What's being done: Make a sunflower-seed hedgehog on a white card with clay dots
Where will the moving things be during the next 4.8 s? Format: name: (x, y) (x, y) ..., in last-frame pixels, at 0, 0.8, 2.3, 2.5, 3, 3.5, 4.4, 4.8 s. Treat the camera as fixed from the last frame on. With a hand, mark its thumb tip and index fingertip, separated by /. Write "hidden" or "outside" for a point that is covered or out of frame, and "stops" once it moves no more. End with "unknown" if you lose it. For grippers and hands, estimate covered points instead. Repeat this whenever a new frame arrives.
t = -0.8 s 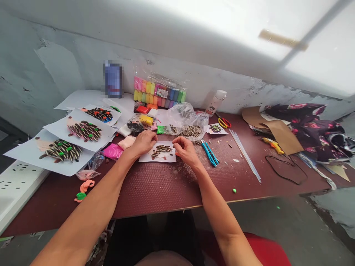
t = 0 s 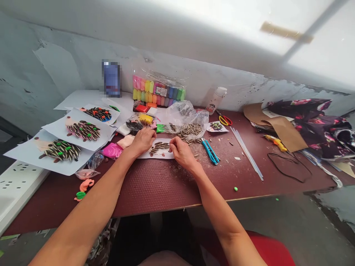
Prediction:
striped sunflower seed: (169, 144) (165, 148) (161, 148) (161, 148) hidden hidden hidden hidden
right hand: (171, 145)/(168, 146) (166, 148)/(164, 150) (163, 149)/(162, 151) (162, 149)/(162, 151) (185, 141)/(181, 141) (182, 146)/(180, 147) (169, 146)/(167, 147) (168, 146)/(167, 147)

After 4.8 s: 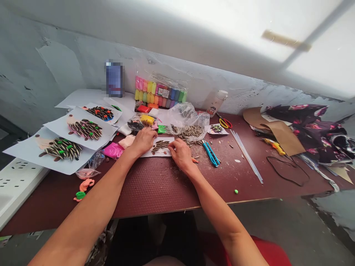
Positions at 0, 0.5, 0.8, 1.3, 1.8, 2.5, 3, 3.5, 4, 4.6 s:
right hand: (170, 147)/(168, 148) (168, 147)/(167, 149) (168, 147)/(166, 149) (189, 142)/(186, 143) (186, 146)/(186, 148) (189, 144)/(185, 143) (190, 147)/(187, 147) (174, 147)/(171, 147) stops

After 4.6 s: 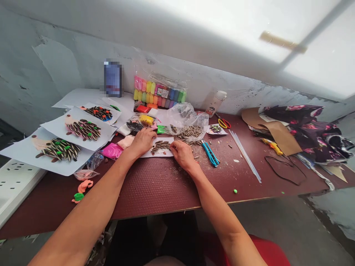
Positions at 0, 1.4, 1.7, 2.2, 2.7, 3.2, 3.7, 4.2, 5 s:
right hand: (171, 147)/(169, 149) (183, 151)/(181, 152) (182, 151)/(182, 153) (167, 150)/(164, 151) (165, 149)/(161, 150) (164, 149)/(162, 150) (162, 148)/(160, 150) (162, 148)/(161, 150) (189, 145)/(185, 146)

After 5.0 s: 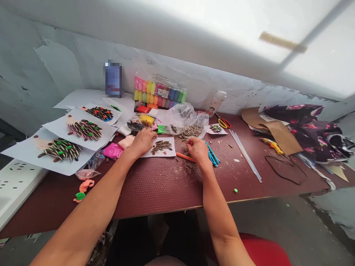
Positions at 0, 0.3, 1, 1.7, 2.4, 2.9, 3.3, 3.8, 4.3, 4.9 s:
right hand: (189, 144)/(185, 145) (188, 148)/(185, 148) (185, 150)/(184, 152) (169, 148)/(167, 150) (168, 149)/(167, 150) (167, 149)/(166, 151) (180, 143)/(177, 144) (190, 149)/(188, 149) (191, 145)/(188, 145) (169, 148)/(169, 151)

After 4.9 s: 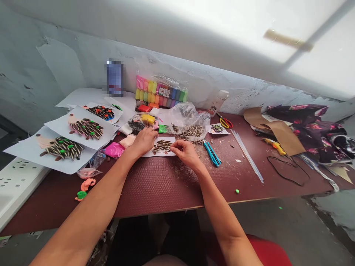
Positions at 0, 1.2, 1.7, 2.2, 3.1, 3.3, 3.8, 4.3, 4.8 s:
right hand: (170, 148)/(170, 151) (167, 150)/(165, 152) (163, 149)/(163, 152) (164, 148)/(163, 151) (179, 142)/(176, 144) (190, 141)/(187, 142) (187, 143)/(185, 142) (179, 136)/(178, 138) (176, 145)/(174, 146)

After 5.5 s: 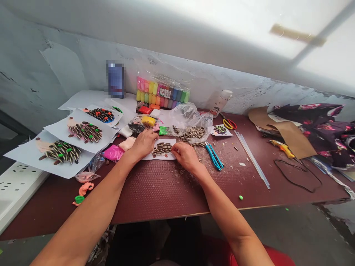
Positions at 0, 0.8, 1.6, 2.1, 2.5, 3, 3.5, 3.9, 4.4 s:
right hand: (173, 151)/(171, 152) (170, 150)/(170, 152) (197, 144)/(194, 145) (195, 145)/(192, 145) (193, 145)/(191, 146) (191, 144)/(190, 144) (190, 145)/(188, 145) (188, 147)/(183, 146) (188, 144)/(186, 144)

